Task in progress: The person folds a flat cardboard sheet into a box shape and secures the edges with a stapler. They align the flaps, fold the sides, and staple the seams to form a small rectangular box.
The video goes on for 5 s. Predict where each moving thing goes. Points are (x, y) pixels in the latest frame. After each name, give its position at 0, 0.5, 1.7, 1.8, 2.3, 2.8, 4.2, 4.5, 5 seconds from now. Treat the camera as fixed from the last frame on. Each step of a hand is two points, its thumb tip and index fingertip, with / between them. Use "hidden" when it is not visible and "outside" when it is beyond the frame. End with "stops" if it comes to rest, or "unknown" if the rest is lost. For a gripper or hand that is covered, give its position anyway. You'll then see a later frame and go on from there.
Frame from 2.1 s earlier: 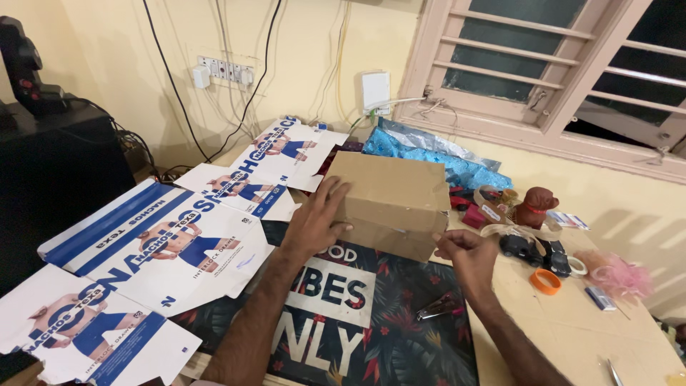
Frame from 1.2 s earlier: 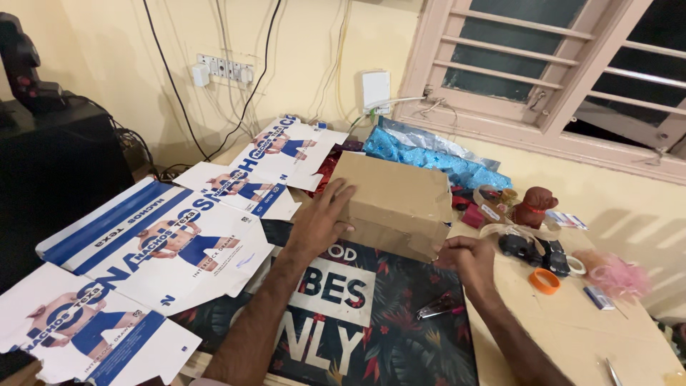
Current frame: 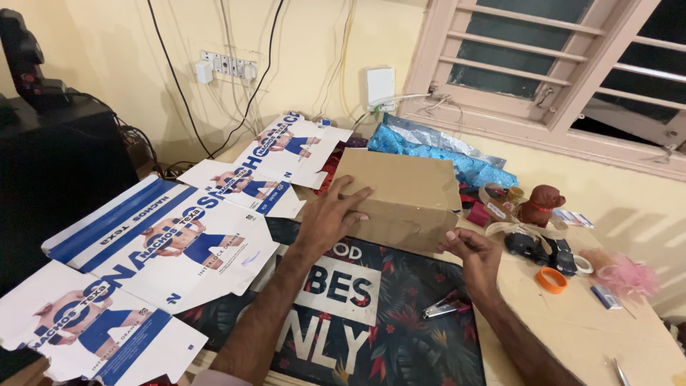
small pink and metal stapler: (445, 307) (445, 307) (445, 307) (445, 307) (441, 305) (447, 292) (482, 252) (456, 257) (463, 251)
left hand: (367, 220)/(370, 189) (363, 220)/(367, 187) (425, 244)/(442, 208) (430, 242)/(458, 214) (438, 232)/(466, 224) (428, 239)/(464, 223) (430, 238)/(461, 222) (440, 235)/(459, 220) (457, 225)/(470, 214)
right hand: (451, 235)/(447, 235) (440, 245)/(442, 248) (446, 247)/(453, 237) (447, 252)/(450, 240) (447, 317)/(443, 302) (448, 299)/(452, 290) (482, 254)/(477, 239) (448, 264)/(457, 250) (448, 257)/(454, 235)

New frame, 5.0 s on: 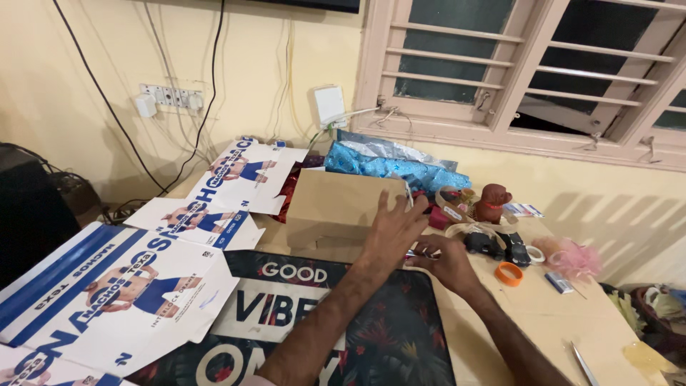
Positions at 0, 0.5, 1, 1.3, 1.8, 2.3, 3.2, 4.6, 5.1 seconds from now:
small pink and metal stapler: (421, 254) (413, 253) (417, 252) (423, 252) (420, 270) (417, 257) (415, 253) (430, 245) (422, 242)
left hand: (411, 231)/(421, 218) (407, 226)/(420, 215) (398, 246)/(412, 235) (411, 238)/(415, 236) (387, 243)/(419, 218) (393, 238)/(406, 215) (399, 250)/(400, 228) (389, 240)/(402, 212) (395, 237)/(415, 215)
right hand: (408, 263)/(411, 240) (406, 263)/(409, 249) (408, 259)/(409, 245) (407, 257)/(408, 245) (417, 281)/(414, 268) (408, 266)/(412, 249) (401, 258)/(405, 249) (409, 249)/(414, 243) (414, 251)/(419, 228)

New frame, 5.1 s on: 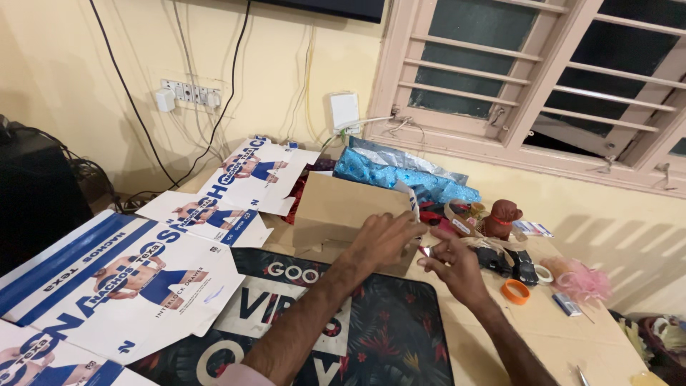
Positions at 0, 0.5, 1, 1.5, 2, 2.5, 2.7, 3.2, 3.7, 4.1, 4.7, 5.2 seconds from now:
small pink and metal stapler: (431, 253) (425, 253) (422, 249) (419, 250) (422, 250) (422, 248) (421, 244) (433, 260) (439, 246) (436, 252) (437, 237) (421, 252)
left hand: (404, 246)/(426, 225) (404, 247)/(414, 232) (408, 245)/(419, 239) (410, 243)/(416, 238) (405, 244)/(413, 230) (405, 240)/(405, 237) (407, 238)/(413, 232) (403, 242)/(410, 228) (418, 239)/(418, 236) (417, 241)/(416, 238) (411, 240)/(415, 234) (410, 240)/(413, 237)
right hand: (423, 261)/(429, 238) (423, 259)/(425, 243) (420, 255)/(427, 231) (416, 255)/(416, 240) (415, 254)/(420, 245) (411, 252)/(416, 243) (414, 249)/(419, 242) (430, 273)/(428, 256) (421, 254)/(426, 241) (419, 254)/(423, 240) (432, 253)/(434, 239) (419, 258)/(425, 243)

